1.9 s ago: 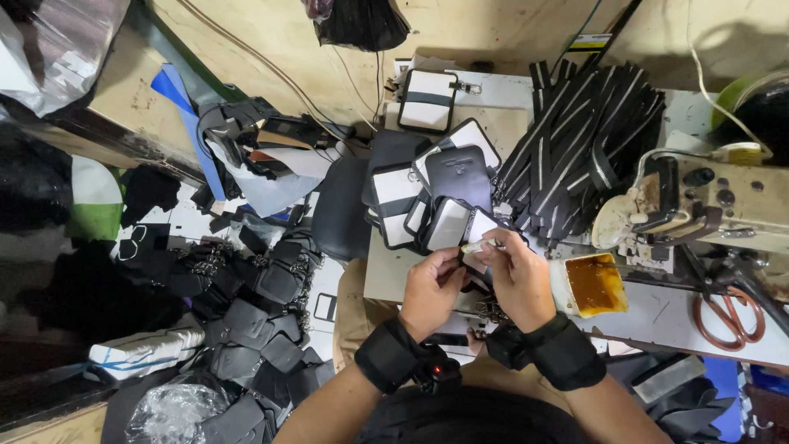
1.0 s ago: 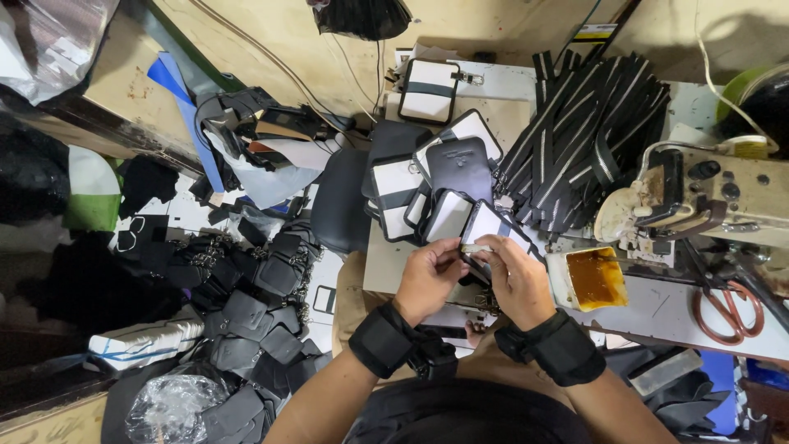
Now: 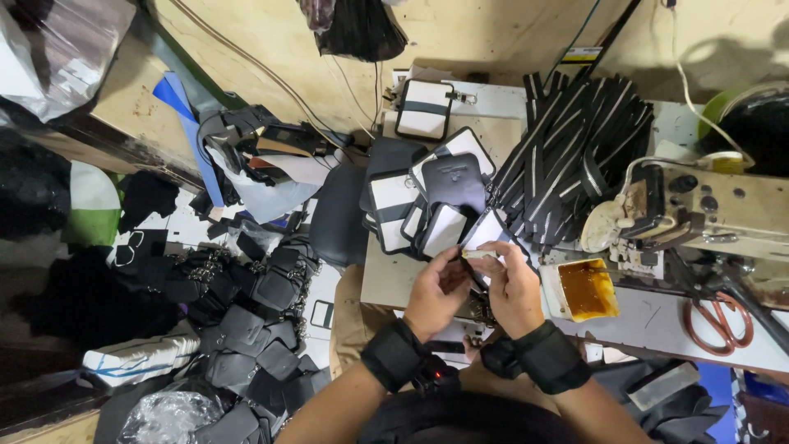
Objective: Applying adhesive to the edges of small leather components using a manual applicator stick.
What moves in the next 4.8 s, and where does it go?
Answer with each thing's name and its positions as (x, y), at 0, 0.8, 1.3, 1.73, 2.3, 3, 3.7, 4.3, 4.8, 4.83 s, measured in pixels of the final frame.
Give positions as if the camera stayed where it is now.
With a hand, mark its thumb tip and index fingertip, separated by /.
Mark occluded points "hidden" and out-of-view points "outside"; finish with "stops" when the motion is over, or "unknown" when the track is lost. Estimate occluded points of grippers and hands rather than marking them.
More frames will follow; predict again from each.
small white glue applicator stick: (478, 254) (590, 292) (590, 296) (600, 310) (508, 248) (497, 240) (488, 262) (488, 271) (485, 266) (485, 265)
white leather panel with black edging and band: (491, 242) (484, 274) stops
left hand: (472, 284)/(459, 247) (453, 273)/(455, 260) (454, 275)/(456, 260) (456, 274)/(457, 259) (465, 275)/(470, 258) (469, 276)/(479, 259) (471, 280)/(478, 259) (464, 274)/(469, 257) (471, 277)/(475, 256) (471, 276)/(474, 255)
right hand: (488, 257)/(480, 253) (590, 289)/(590, 279) (605, 288)/(592, 273) (605, 306)/(600, 295) (522, 250)/(514, 240) (511, 239)/(501, 231) (502, 262)/(489, 256) (499, 273)/(488, 268) (495, 269)/(488, 261) (493, 269)/(487, 262)

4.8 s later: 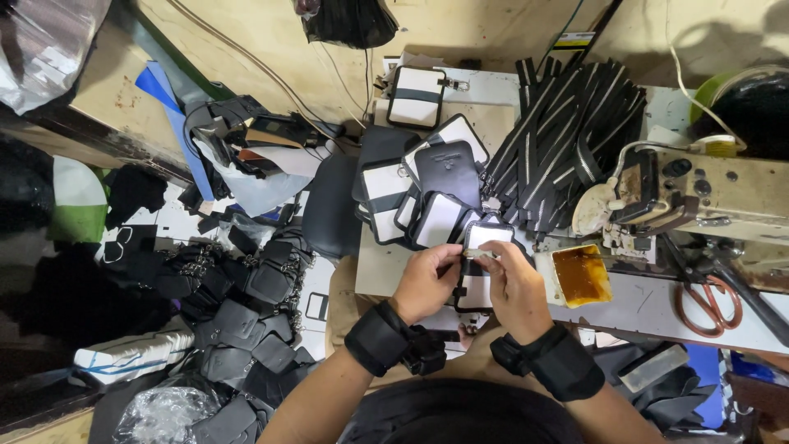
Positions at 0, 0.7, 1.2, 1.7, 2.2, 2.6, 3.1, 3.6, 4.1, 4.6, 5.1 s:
small white glue applicator stick: (478, 254) (485, 253) (496, 258) (581, 275) (588, 287) (569, 286) (505, 262) (490, 256) (487, 264) stops
white leather panel with black edging and band: (482, 266) (477, 250) (479, 251) (475, 250) (475, 254) (486, 252) (487, 245) (493, 246) stops
left hand: (464, 265)/(468, 244) (467, 278)/(462, 245) (457, 278)/(460, 246) (448, 273)/(446, 258) (449, 268)/(449, 260) (454, 274)/(461, 266) (453, 272)/(461, 261) (457, 275)/(466, 263) stops
right hand: (487, 258)/(480, 251) (500, 253)/(495, 248) (509, 261)/(502, 256) (581, 277)/(583, 271) (593, 282)/(591, 270) (583, 285)/(574, 268) (519, 266)/(512, 252) (502, 264)/(493, 249) (496, 271)/(490, 255) stops

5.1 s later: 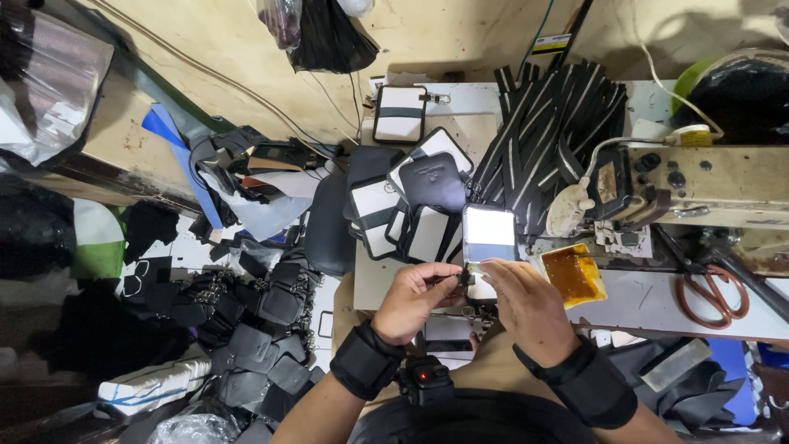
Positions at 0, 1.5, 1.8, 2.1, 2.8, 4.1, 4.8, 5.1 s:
small white glue applicator stick: (478, 269) (475, 287) (474, 288) (473, 288) (574, 284) (516, 286) (485, 279) (482, 282)
right hand: (495, 282)/(483, 266) (493, 300)/(479, 279) (491, 300)/(477, 285) (487, 308)/(479, 287) (578, 286)/(580, 278) (528, 292)/(524, 272) (490, 281)/(493, 267) (488, 284)/(488, 272)

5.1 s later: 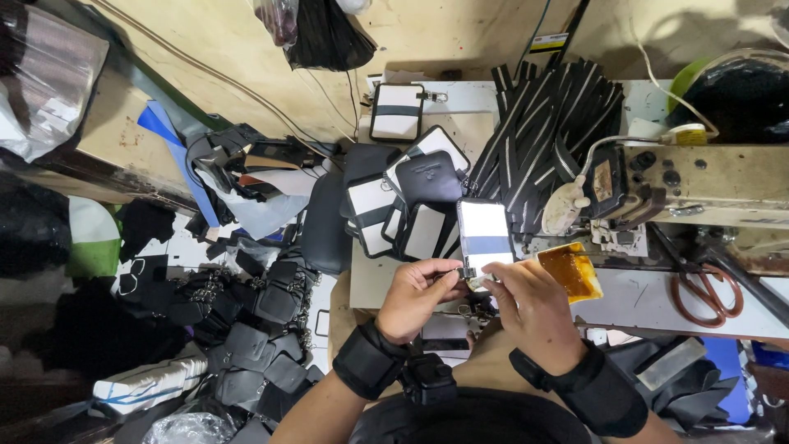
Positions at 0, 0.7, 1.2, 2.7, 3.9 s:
small white glue applicator stick: (481, 281) (477, 286) (474, 289) (479, 274) (568, 278)
white leather panel with black edging and band: (486, 244) (487, 245) (485, 245) (464, 243) (477, 267)
left hand: (458, 277)/(464, 262) (457, 273)/(463, 260) (453, 272)/(459, 258) (464, 296)/(463, 274) (446, 283)/(449, 259)
right hand: (487, 283)/(487, 271) (493, 296)/(483, 278) (497, 301)/(480, 289) (498, 276)/(490, 271) (569, 277)/(572, 270)

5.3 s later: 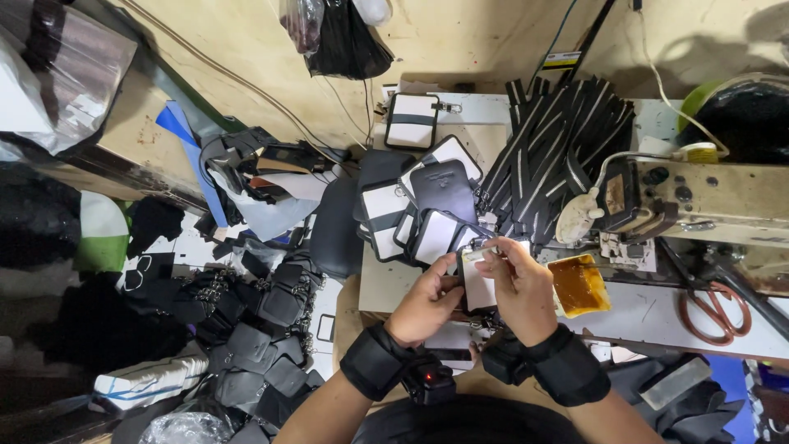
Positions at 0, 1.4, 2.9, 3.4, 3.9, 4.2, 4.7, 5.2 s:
small white glue applicator stick: (481, 255) (472, 294) (481, 307) (547, 292) (572, 307) (571, 319) (571, 322) (558, 312)
white leather panel with black edging and band: (487, 274) (495, 265) (496, 269) (475, 221) (481, 126) (473, 122) (474, 128) (490, 131)
left hand: (460, 292)/(461, 257) (463, 278)/(464, 254) (462, 282)/(466, 255) (450, 240)/(429, 219) (482, 148)/(457, 149) (477, 144)/(451, 141) (479, 144)/(453, 143) (493, 175)/(487, 158)
right hand: (494, 255)/(486, 247) (479, 296)/(471, 290) (518, 321)/(483, 308) (560, 306)/(555, 287) (581, 309)/(572, 296) (581, 349)/(576, 307) (580, 335)/(570, 313) (569, 328)/(552, 302)

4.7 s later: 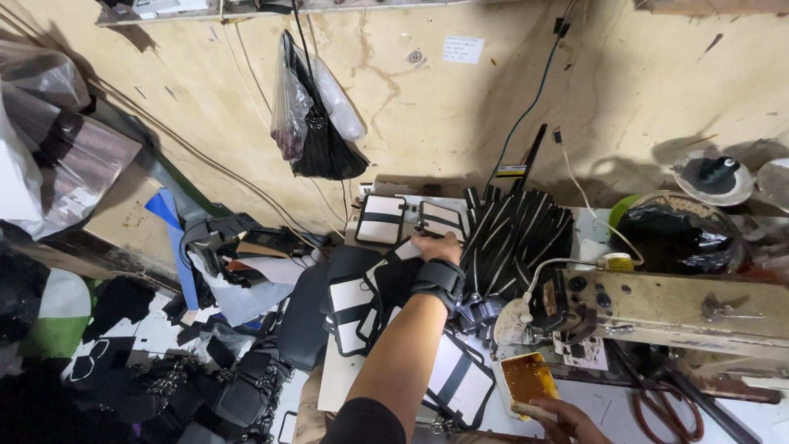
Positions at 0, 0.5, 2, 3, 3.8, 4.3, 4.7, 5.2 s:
small white glue applicator stick: (533, 411) (521, 400) (514, 404) (536, 394) (534, 380) (543, 388) (555, 404) (531, 384)
white leather panel with black edging and band: (456, 379) (456, 379) (456, 375) (432, 355) (430, 359) (434, 366) (435, 362) (430, 358)
left hand: (447, 235)/(425, 232) (455, 266)/(451, 250) (436, 369)/(425, 352) (410, 360)/(403, 346) (407, 367)/(405, 340) stops
right hand: (541, 425)/(532, 401) (531, 418)/(515, 389) (525, 415)/(521, 398) (546, 398)/(544, 386) (534, 381)/(537, 373) (550, 384)/(550, 374) (567, 406)/(552, 379) (545, 389)/(541, 374)

